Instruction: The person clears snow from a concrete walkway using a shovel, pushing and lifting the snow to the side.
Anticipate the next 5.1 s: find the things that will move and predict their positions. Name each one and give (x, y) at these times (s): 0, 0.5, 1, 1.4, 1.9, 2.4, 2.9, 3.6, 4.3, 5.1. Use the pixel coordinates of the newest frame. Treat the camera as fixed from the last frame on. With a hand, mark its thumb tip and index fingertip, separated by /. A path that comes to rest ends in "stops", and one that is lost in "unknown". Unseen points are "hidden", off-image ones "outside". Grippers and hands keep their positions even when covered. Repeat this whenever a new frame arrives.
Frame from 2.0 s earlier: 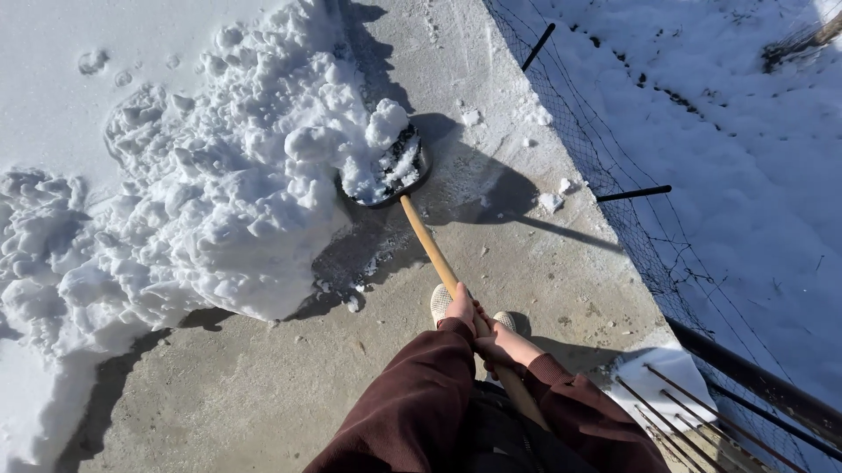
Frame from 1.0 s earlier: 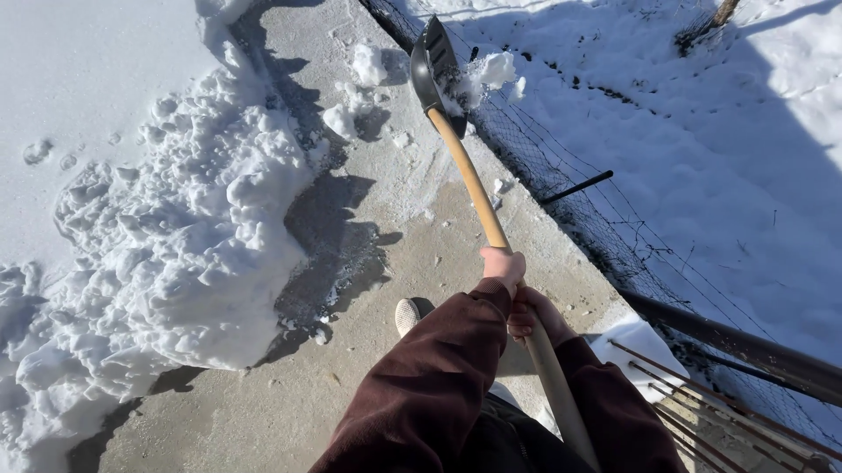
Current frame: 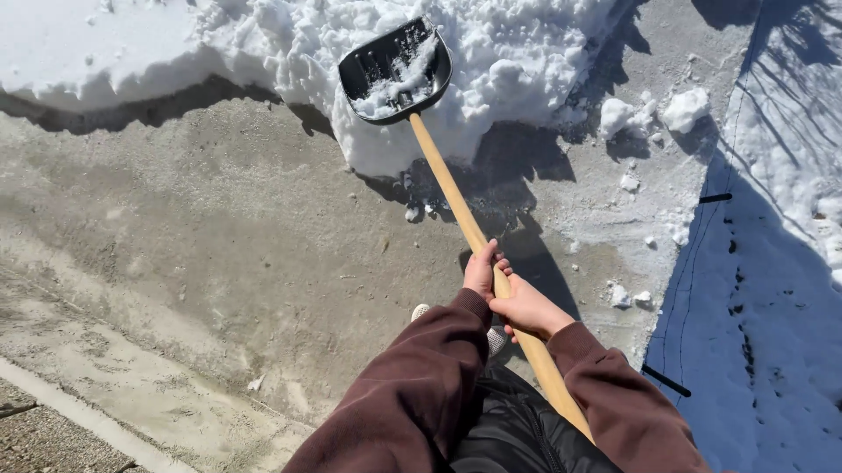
black snow shovel with wooden handle: (447, 187) (364, 252) (367, 263) (332, 237) (315, 234) (303, 261) (280, 233) (268, 196) (225, 148) (186, 39)
left hand: (499, 239)/(491, 249) (426, 285)/(422, 296) (431, 300)/(432, 310) (387, 263)/(389, 275) (318, 288)/(332, 277) (345, 353)/(356, 354) (318, 321)/(333, 328) (300, 250)/(306, 260) (258, 196)/(259, 203) (222, 114)/(231, 121)
right hand: (490, 305)/(494, 294) (418, 342)/(424, 332) (411, 355)/(422, 346) (374, 324)/(385, 302) (329, 267)/(349, 242) (332, 328)/(346, 304) (317, 304)/(322, 292) (281, 248)/(300, 240) (259, 190)/(261, 188) (219, 90)/(225, 90)

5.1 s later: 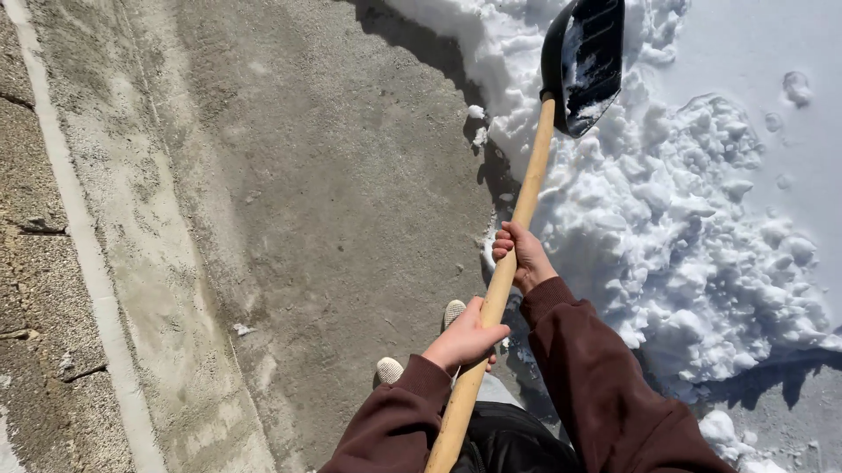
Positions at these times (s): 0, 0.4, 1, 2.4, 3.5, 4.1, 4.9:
black snow shovel with wooden handle: (533, 181) (426, 249) (422, 230) (509, 84) (474, 66) (411, 141) (451, 67)
left hand: (507, 332)/(497, 315) (425, 366)/(419, 360) (408, 295)/(413, 312) (494, 189)/(488, 185) (456, 167)/(455, 166) (391, 192)/(399, 214) (443, 108)/(449, 130)
right hand: (500, 224)/(505, 229) (410, 289)/(418, 289) (411, 264)/(431, 258) (484, 131)/(491, 138) (450, 112)/(459, 122) (396, 179)/(419, 179) (438, 111)/(459, 110)

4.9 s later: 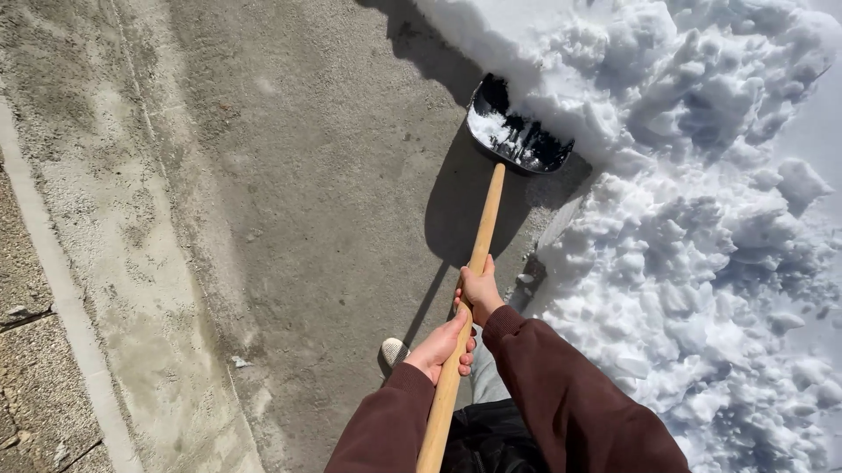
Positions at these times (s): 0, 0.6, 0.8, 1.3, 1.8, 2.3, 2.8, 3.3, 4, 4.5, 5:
black snow shovel with wooden handle: (487, 223) (501, 207) (503, 212) (576, 202) (667, 249) (470, 263) (430, 262) (454, 195) (466, 156) (465, 171) (561, 123)
left hand: (466, 304)/(469, 328) (502, 316)/(492, 318) (501, 334)/(493, 328) (535, 342)/(530, 331) (563, 416)/(552, 372) (448, 398)/(446, 384) (432, 374)/(424, 367) (451, 280)/(455, 301) (469, 235)/(470, 251) (475, 279)/(468, 271) (537, 270)/(526, 254)
right hand: (462, 266)/(488, 254) (477, 259)/(484, 256) (479, 265)/(488, 263) (530, 242)/(537, 242) (599, 271)/(608, 289) (438, 296)/(450, 292) (411, 314)/(424, 305) (441, 256)/(454, 246) (452, 208)/(461, 209) (449, 217)/(459, 219) (523, 173)/(531, 179)

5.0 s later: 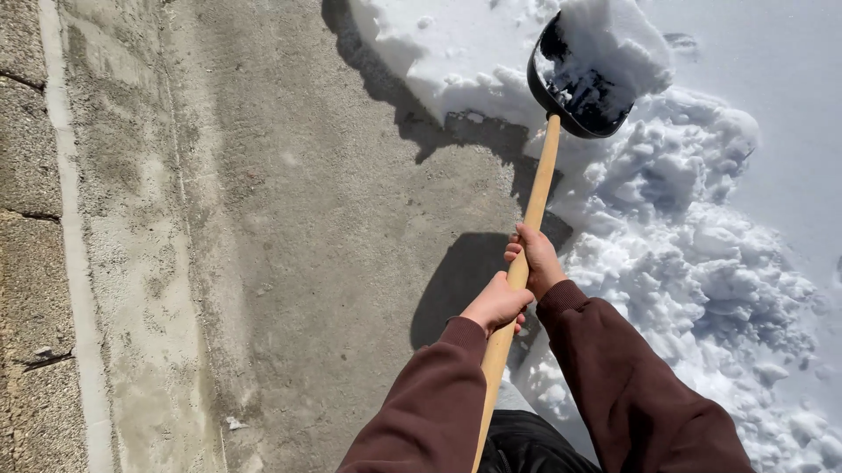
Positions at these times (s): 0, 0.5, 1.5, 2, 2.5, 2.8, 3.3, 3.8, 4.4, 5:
black snow shovel with wooden handle: (541, 187) (553, 183) (413, 291) (406, 355) (477, 413) (491, 371) (487, 323) (476, 296) (447, 230) (460, 177)
left hand: (530, 300)/(521, 289) (527, 310)/(520, 297) (409, 362)/(413, 369) (418, 392)/(416, 388) (509, 440)/(508, 442) (513, 398)/(512, 403) (508, 378)/(499, 370) (506, 367)/(489, 349) (462, 291)/(466, 292) (468, 218)/(473, 219)
right hand: (514, 225)/(521, 231) (516, 230)/(525, 235) (407, 344)/(415, 328) (410, 401)/(417, 376) outside/(496, 450) outside (517, 452)/(526, 411) (496, 387)/(512, 357) (461, 310)/(480, 287) (477, 237)/(488, 237)

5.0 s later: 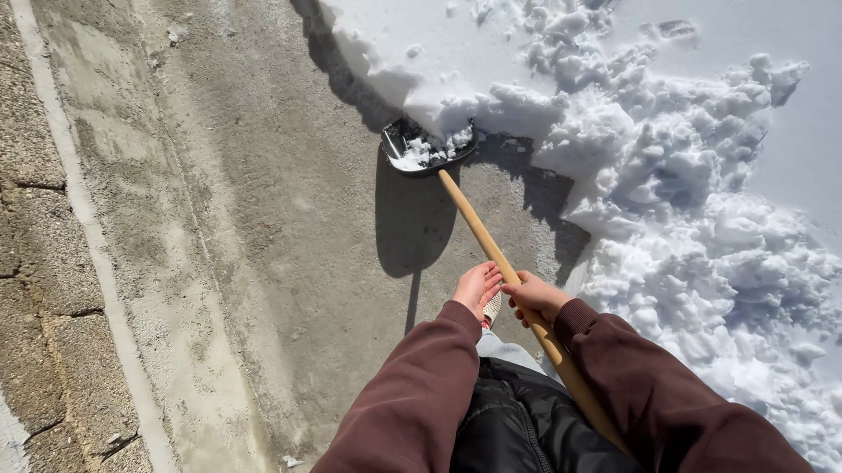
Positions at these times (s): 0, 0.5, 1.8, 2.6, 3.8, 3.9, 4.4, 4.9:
black snow shovel with wooden handle: (476, 227) (465, 194) (565, 159) (464, 218) (417, 139) (417, 139) (418, 149) (441, 114)
left hand: (490, 266)/(493, 262) (492, 233)/(497, 243) (581, 223)/(561, 219) (485, 254)/(504, 261) (434, 173)/(445, 191) (434, 171)/(445, 190) (442, 187)/(447, 204) (463, 153)/(460, 171)
right hand: (502, 288)/(511, 281) (482, 259)/(491, 262) (576, 241)/(573, 252) (497, 282)/(501, 262) (438, 192)/(446, 175) (438, 192)/(444, 176) (443, 213)/(451, 196) (465, 185)/(473, 166)

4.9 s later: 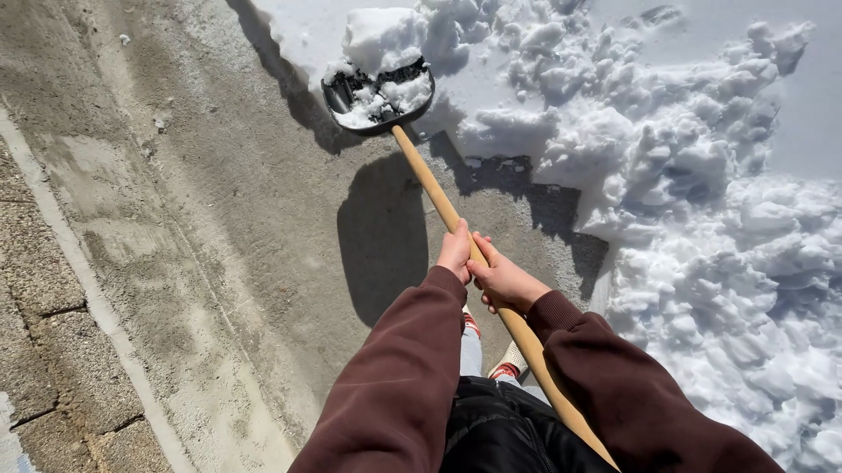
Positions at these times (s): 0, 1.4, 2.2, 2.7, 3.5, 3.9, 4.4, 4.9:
black snow shovel with wooden handle: (432, 187) (439, 259) (399, 210) (370, 174) (379, 162) (380, 135) (362, 126) (357, 132)
left hand: (462, 218)/(463, 232) (470, 288)/(490, 293) (429, 238)/(445, 257) (394, 195)/(410, 214) (391, 211)/(401, 204) (378, 167)/(388, 158) (402, 152)/(417, 164) (396, 158)/(397, 173)
right hand: (471, 264)/(475, 237) (488, 334)/(482, 303) (445, 277)/(444, 254) (405, 229)/(405, 210) (417, 212)/(428, 196) (423, 182)/(428, 180) (392, 168)/(398, 172) (369, 177)/(379, 188)

